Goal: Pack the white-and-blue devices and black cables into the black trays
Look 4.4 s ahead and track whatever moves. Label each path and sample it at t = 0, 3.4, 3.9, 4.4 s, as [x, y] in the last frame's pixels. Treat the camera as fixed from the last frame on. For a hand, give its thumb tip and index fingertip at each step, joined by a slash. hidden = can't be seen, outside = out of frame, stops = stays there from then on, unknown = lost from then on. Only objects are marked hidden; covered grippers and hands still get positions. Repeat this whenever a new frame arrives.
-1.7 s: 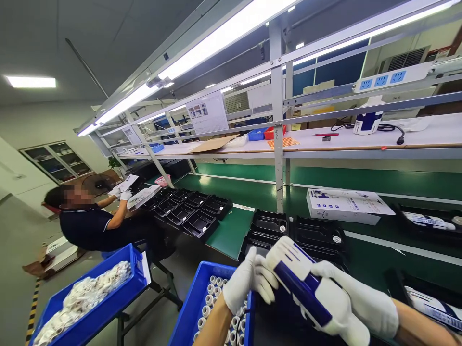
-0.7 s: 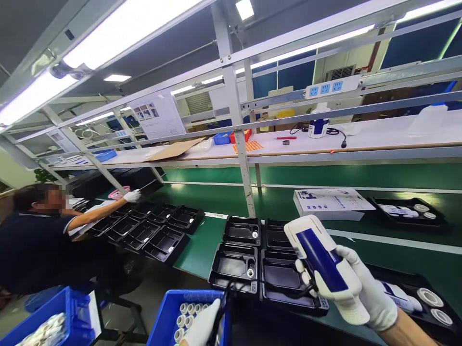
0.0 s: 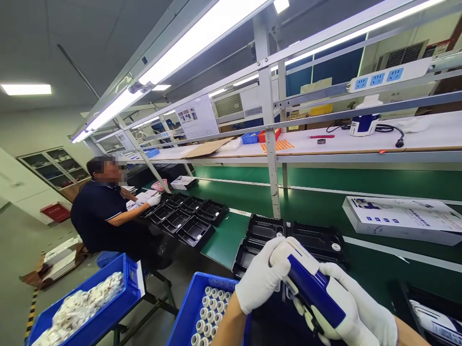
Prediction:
white-and-blue device: [314, 291] [408, 108] [418, 101] [432, 92]
right hand: [308, 264]/[297, 297] [407, 84]/[405, 90] unknown

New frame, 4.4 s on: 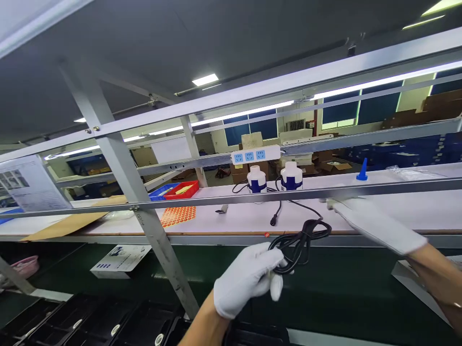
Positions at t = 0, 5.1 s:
bundled black cable: [297, 245] [286, 208]

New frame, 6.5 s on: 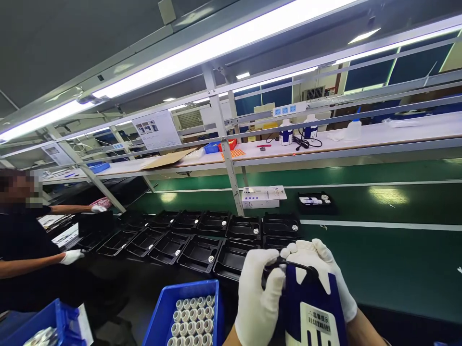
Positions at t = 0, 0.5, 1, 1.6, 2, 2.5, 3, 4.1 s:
white-and-blue device: [312, 306] [288, 291] [277, 288] [294, 266] [322, 216] [275, 221] [275, 228] [275, 228]
bundled black cable: hidden hidden hidden hidden hidden [256, 191] [263, 194] [276, 220]
left hand: [280, 276]/[280, 261] [295, 311]/[268, 275] [269, 302]/[282, 284] [255, 262]/[266, 281] [254, 259]/[269, 264] [258, 183]/[257, 192] [266, 189]/[261, 194] [279, 218]/[277, 216]
right hand: [311, 238]/[293, 250] [299, 235]/[286, 238] [286, 272]/[273, 250] [302, 253]/[278, 268] [328, 208]/[311, 214] [281, 224]/[272, 214] [274, 213]/[274, 207] [284, 218]/[279, 220]

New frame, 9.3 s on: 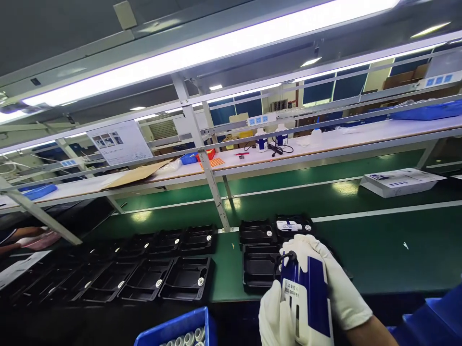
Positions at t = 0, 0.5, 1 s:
white-and-blue device: [306, 296] [294, 282] [290, 295]
left hand: [305, 301]/[282, 300] [320, 320]/[305, 280] [308, 313]/[297, 288]
right hand: [303, 236]/[295, 235] [315, 239]/[297, 233] [312, 310]/[282, 263]

